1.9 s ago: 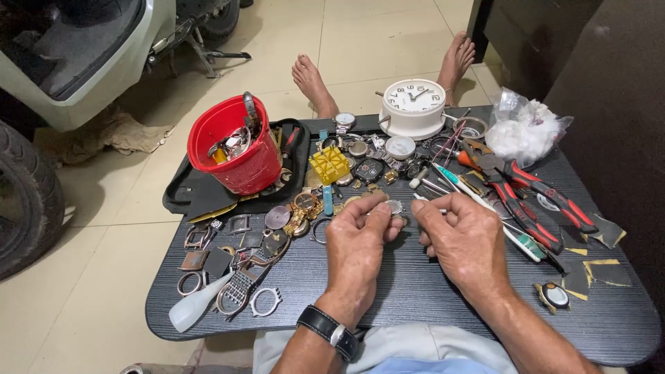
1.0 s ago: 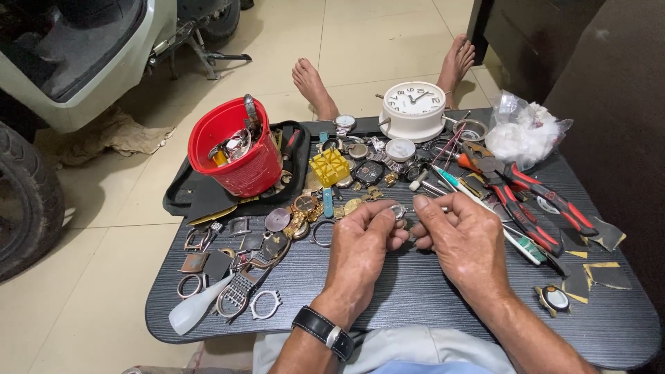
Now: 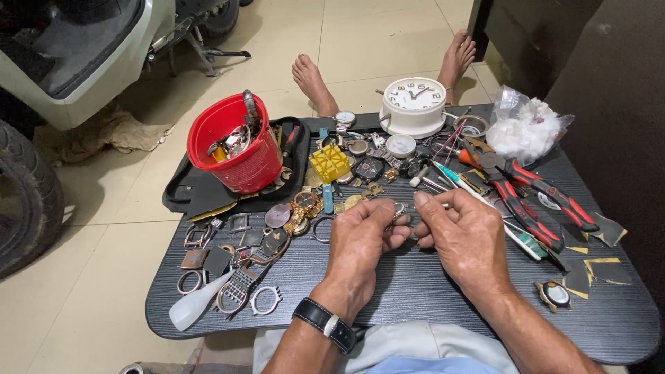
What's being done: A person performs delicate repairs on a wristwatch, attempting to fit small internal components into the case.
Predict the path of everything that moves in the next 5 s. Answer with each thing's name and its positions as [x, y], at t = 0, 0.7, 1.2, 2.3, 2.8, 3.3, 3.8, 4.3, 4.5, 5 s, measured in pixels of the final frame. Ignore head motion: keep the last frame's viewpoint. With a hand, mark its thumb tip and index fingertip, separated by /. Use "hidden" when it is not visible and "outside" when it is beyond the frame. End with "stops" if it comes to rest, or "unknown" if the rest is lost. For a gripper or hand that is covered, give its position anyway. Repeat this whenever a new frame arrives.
left hand: [388, 207]/[395, 206] [388, 207]/[394, 205] [385, 207]/[392, 203] [383, 210]/[387, 199] [385, 211]/[390, 200] [383, 209]/[385, 199] [383, 210]/[383, 195] [388, 216]/[385, 197] [389, 216]/[386, 197] [383, 215]/[386, 191]
right hand: [421, 196]/[421, 210] [416, 198]/[418, 211] [420, 197]/[422, 208] [417, 197]/[418, 208] [414, 198]/[419, 209] [411, 202]/[414, 209] [412, 206]/[409, 213] [409, 207]/[410, 214] [407, 210]/[407, 212] [406, 208]/[410, 207]

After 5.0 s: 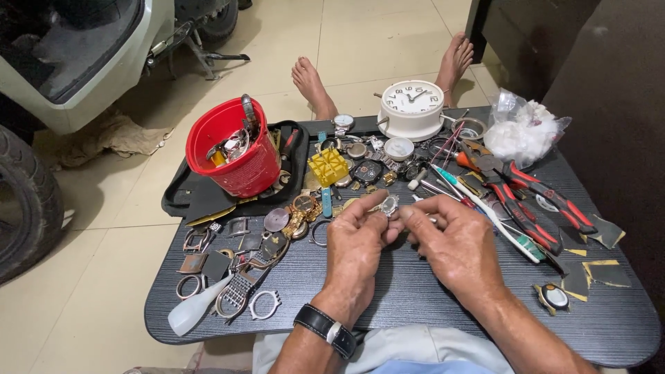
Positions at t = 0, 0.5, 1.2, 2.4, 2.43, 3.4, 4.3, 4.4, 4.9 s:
left hand: [381, 218]/[384, 194] [388, 214]/[390, 199] [389, 211]/[389, 200] [383, 207]/[394, 205] [383, 208]/[394, 205] [385, 210]/[402, 213] [380, 212]/[393, 203] [381, 213]/[391, 201] [385, 216]/[387, 197]

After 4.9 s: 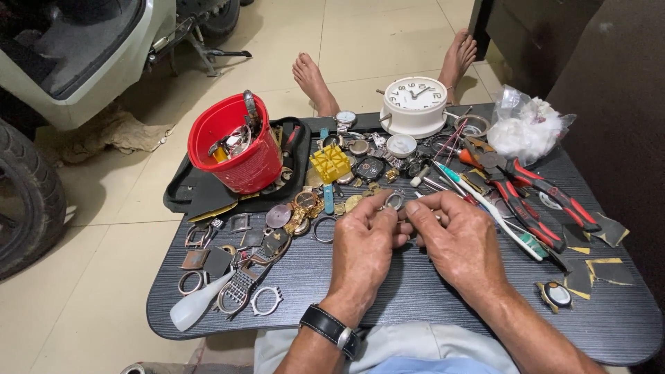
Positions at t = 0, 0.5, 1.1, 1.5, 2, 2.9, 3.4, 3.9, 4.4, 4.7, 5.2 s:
right hand: [412, 205]/[411, 206] [411, 210]/[411, 211] [421, 208]/[414, 204] [419, 218]/[411, 212] [422, 220]/[411, 212] [424, 222]/[411, 213] [423, 221]/[410, 213] [427, 220]/[413, 210] [418, 224]/[405, 211] [415, 219]/[407, 207] [422, 211]/[415, 205]

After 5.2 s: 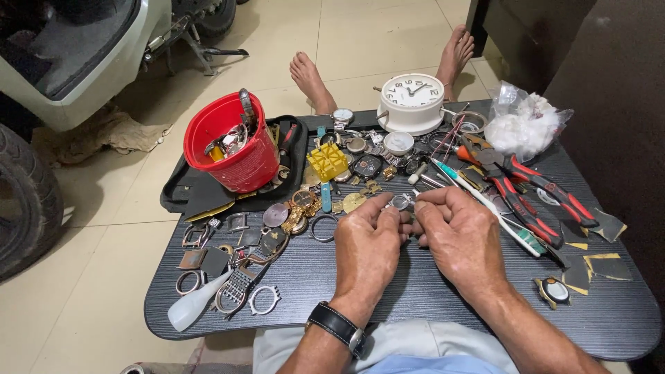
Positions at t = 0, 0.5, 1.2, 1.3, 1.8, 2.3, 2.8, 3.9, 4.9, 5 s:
small silver wristwatch: [400, 203] [404, 205] [406, 209] [406, 210] [405, 213] [399, 209] [390, 204] [385, 194] [390, 203] [390, 203]
left hand: [387, 213]/[386, 197] [390, 214]/[392, 194] [390, 213]/[397, 202] [389, 214]/[396, 206] [388, 221]/[406, 198] [403, 222]/[398, 199] [392, 216]/[387, 192] [372, 196]/[381, 183] [382, 199]/[377, 177] [379, 199]/[373, 179]
right hand: [420, 209]/[414, 203] [425, 216]/[413, 208] [431, 219]/[421, 210] [431, 218]/[421, 210] [429, 217]/[419, 208] [425, 219]/[415, 211] [414, 213]/[406, 214] [396, 200]/[392, 203] [403, 201]/[398, 203] [404, 201]/[399, 203]

